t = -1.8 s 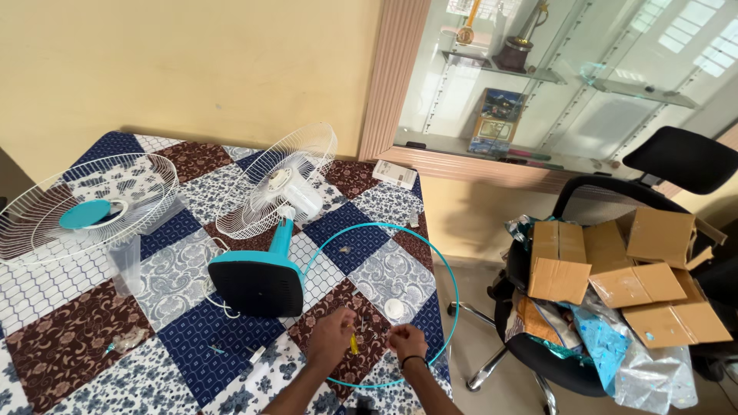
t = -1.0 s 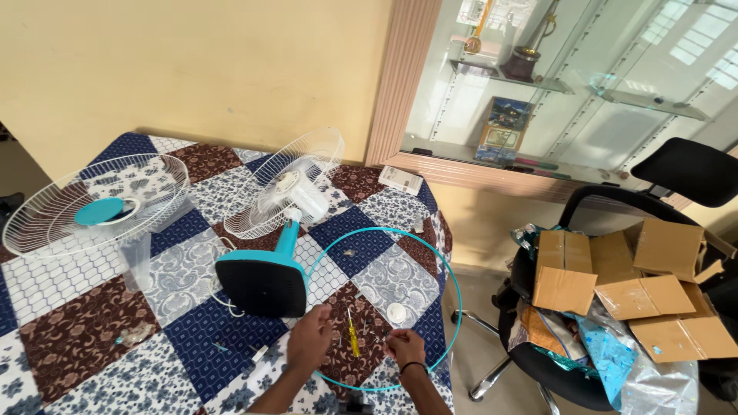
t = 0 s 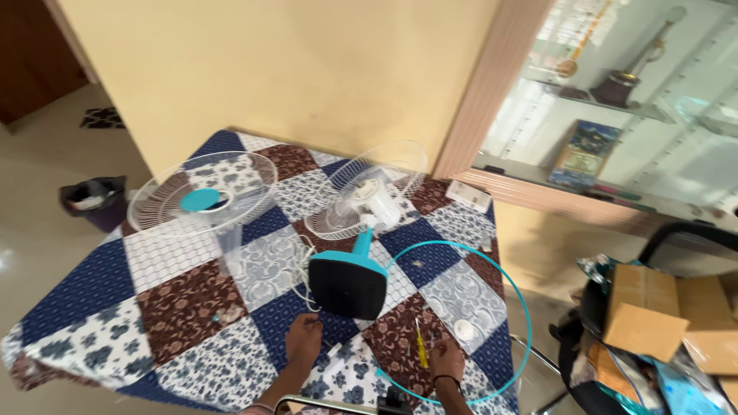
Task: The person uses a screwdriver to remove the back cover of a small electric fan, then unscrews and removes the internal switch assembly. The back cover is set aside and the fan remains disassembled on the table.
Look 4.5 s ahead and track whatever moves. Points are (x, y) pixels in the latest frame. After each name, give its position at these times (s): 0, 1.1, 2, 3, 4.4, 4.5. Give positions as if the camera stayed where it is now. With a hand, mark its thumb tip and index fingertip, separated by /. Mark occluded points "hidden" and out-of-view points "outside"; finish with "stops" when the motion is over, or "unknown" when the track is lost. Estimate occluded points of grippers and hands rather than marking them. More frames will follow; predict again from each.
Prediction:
teal and white table fan with black base: (361, 248) (361, 248) (361, 248) (361, 248) (369, 233) (371, 225)
yellow-handled screwdriver: (421, 347) (424, 335) (362, 317) (331, 322) (344, 307) (345, 300)
left hand: (319, 323)/(314, 317) (360, 334)/(357, 327) (317, 316)/(312, 307) (316, 312)/(306, 289) (341, 278)/(336, 273) (344, 267)/(339, 262)
right hand: (434, 342)/(436, 339) (411, 344)/(411, 338) (366, 328)/(368, 327) (346, 334)/(349, 332) (357, 324)/(358, 318) (357, 317)/(359, 310)

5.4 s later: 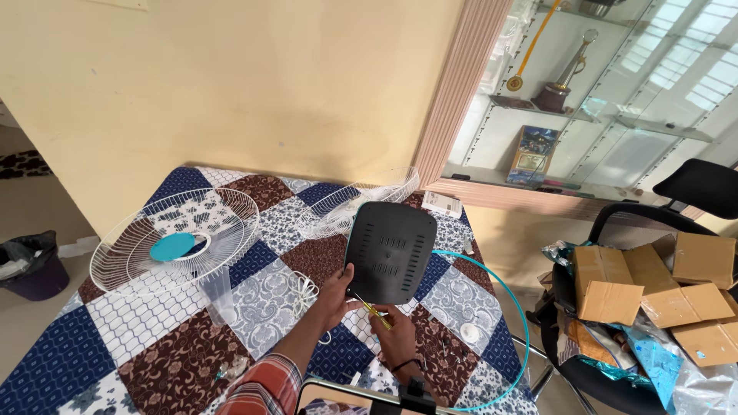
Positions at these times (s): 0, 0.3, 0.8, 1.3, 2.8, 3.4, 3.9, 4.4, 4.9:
yellow-handled screwdriver: (375, 312) (374, 314) (367, 310) (366, 310) (366, 309) (357, 302) (358, 303) (361, 304) (364, 289)
right hand: (372, 315)/(374, 310) (372, 318)/(371, 308) (366, 314)/(364, 306) (365, 311)/(364, 305) (365, 311)/(362, 306) (360, 315)/(366, 307) (364, 305)/(358, 306) (370, 300)/(359, 305) (375, 303)/(368, 286)

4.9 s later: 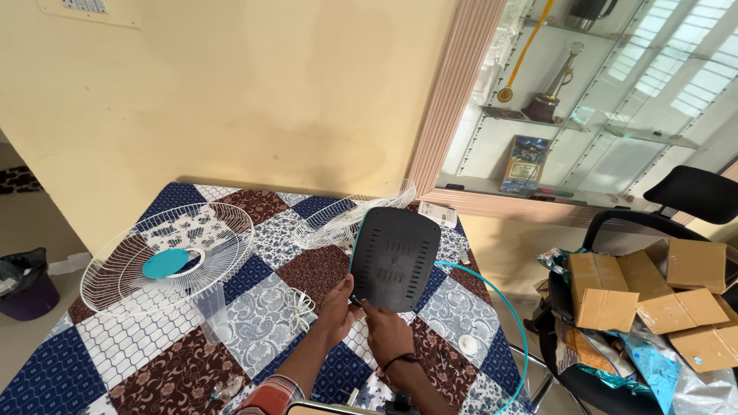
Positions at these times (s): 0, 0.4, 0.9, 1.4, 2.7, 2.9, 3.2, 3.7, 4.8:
yellow-handled screwdriver: (360, 304) (358, 305) (356, 305) (356, 307) (373, 310) stops
right hand: (371, 318)/(365, 301) (370, 326)/(366, 301) (362, 317)/(361, 307) (358, 310)/(352, 306) (377, 311)/(369, 308) (374, 313)/(368, 319) (370, 319)/(367, 317) stops

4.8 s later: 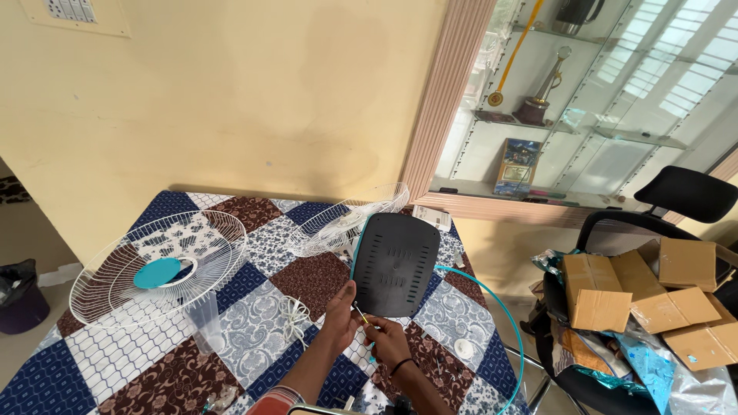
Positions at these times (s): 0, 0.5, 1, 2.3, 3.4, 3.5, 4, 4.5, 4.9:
yellow-handled screwdriver: (367, 323) (367, 321) (366, 320) (361, 306) (369, 316) (368, 315) (369, 315) (366, 303) (362, 299)
right hand: (367, 327)/(361, 320) (368, 325)/(361, 321) (368, 324)/(360, 321) (373, 322)/(367, 301) (374, 317)/(365, 308) (375, 317)/(365, 308) (375, 317)/(367, 309) (375, 308)/(367, 302) (373, 314)/(370, 302)

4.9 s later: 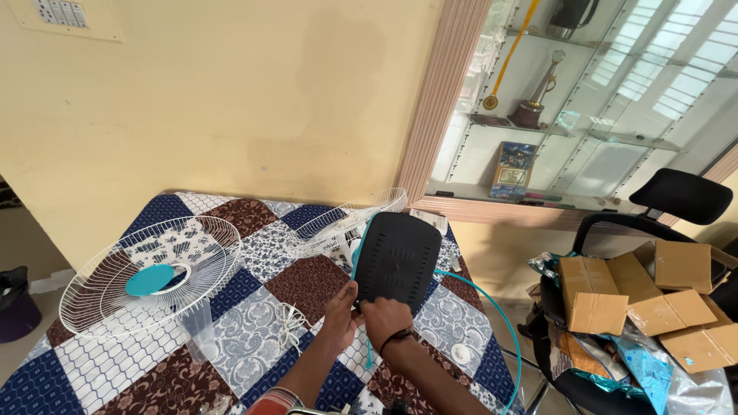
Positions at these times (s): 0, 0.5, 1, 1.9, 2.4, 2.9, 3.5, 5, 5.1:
yellow-handled screwdriver: (360, 304) (381, 315) (367, 324) (374, 317) stops
right hand: (372, 320)/(368, 308) (372, 319)/(369, 301) (374, 321)/(368, 326) (374, 323)/(369, 314) (384, 319)/(379, 320) (384, 318)/(379, 319) (381, 313)/(381, 309) (386, 317)/(377, 324) (385, 318)/(375, 320)

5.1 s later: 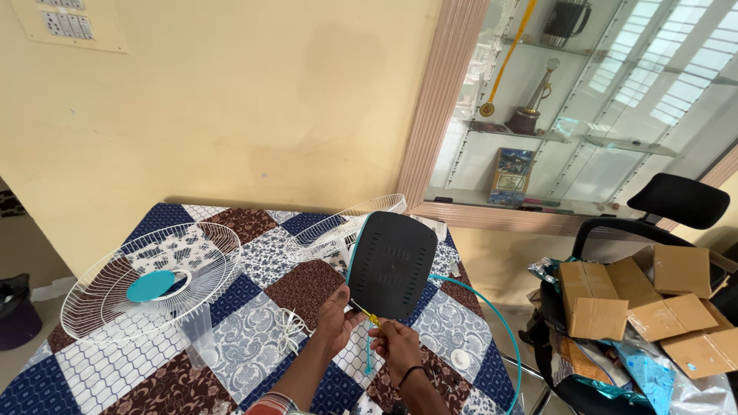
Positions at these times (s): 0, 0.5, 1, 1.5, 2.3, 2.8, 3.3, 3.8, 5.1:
yellow-handled screwdriver: (375, 319) (376, 318) (368, 304) (351, 311) (371, 320) (370, 322) (370, 321) (371, 304) (376, 317)
right hand: (384, 321)/(374, 324) (385, 319)/(377, 318) (373, 301)/(371, 300) (365, 327)/(359, 313) (384, 324)/(374, 330) (382, 325)/(372, 327) (382, 322)/(371, 326) (376, 299)/(376, 304) (385, 318)/(378, 325)

